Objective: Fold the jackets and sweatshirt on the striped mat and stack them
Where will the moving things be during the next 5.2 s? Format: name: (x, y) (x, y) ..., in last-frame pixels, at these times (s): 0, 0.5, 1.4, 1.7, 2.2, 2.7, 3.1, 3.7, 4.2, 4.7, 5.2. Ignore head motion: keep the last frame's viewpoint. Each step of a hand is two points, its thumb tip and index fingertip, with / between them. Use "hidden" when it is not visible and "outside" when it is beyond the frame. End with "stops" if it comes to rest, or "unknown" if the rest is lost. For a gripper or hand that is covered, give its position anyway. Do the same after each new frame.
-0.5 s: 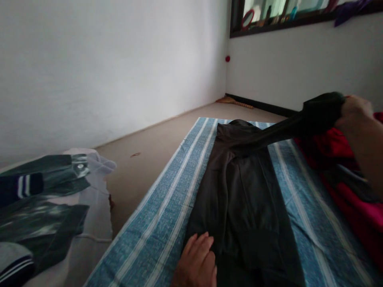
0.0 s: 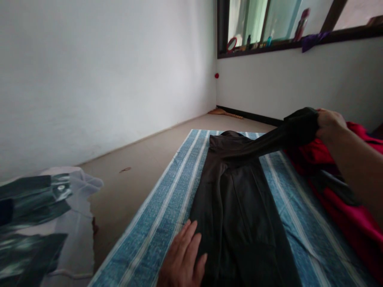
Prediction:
black sweatshirt: hidden hidden (238, 197) (236, 200) (234, 184) (232, 181) (232, 181) (231, 178) stops
left hand: (203, 261)/(203, 241) (213, 256)/(209, 231) (221, 208)/(216, 192) (229, 234)/(221, 209) (215, 200)/(211, 185) (223, 188)/(216, 176) (226, 189)/(219, 177) stops

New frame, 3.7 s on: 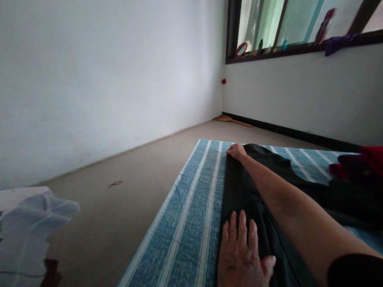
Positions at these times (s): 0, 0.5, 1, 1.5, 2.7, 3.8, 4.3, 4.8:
black sweatshirt: (260, 215) (264, 215) (262, 215) (260, 215) (287, 232) hidden hidden hidden
left hand: (277, 260)/(253, 223) (277, 262)/(257, 226) (278, 262)/(257, 225) (274, 259)/(255, 224) (237, 227)/(239, 235) outside unknown

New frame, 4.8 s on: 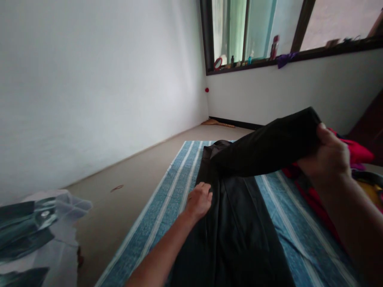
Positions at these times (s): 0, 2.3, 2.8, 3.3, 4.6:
black sweatshirt: (230, 207) (225, 187) (222, 182) (225, 190) (225, 190)
left hand: (208, 193)/(210, 190) (216, 148)/(213, 146) (214, 149)/(216, 149) (225, 160)/(218, 155) (226, 207)/(218, 192)

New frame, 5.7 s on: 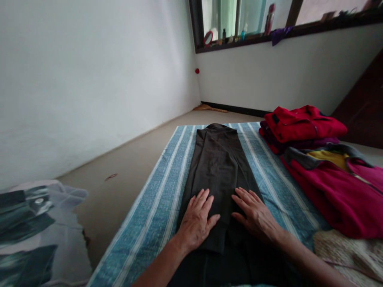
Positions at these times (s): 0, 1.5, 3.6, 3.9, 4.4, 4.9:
left hand: (215, 216)/(214, 198) (208, 199)/(210, 194) unknown
right hand: (235, 213)/(231, 197) (221, 225)/(216, 225) stops

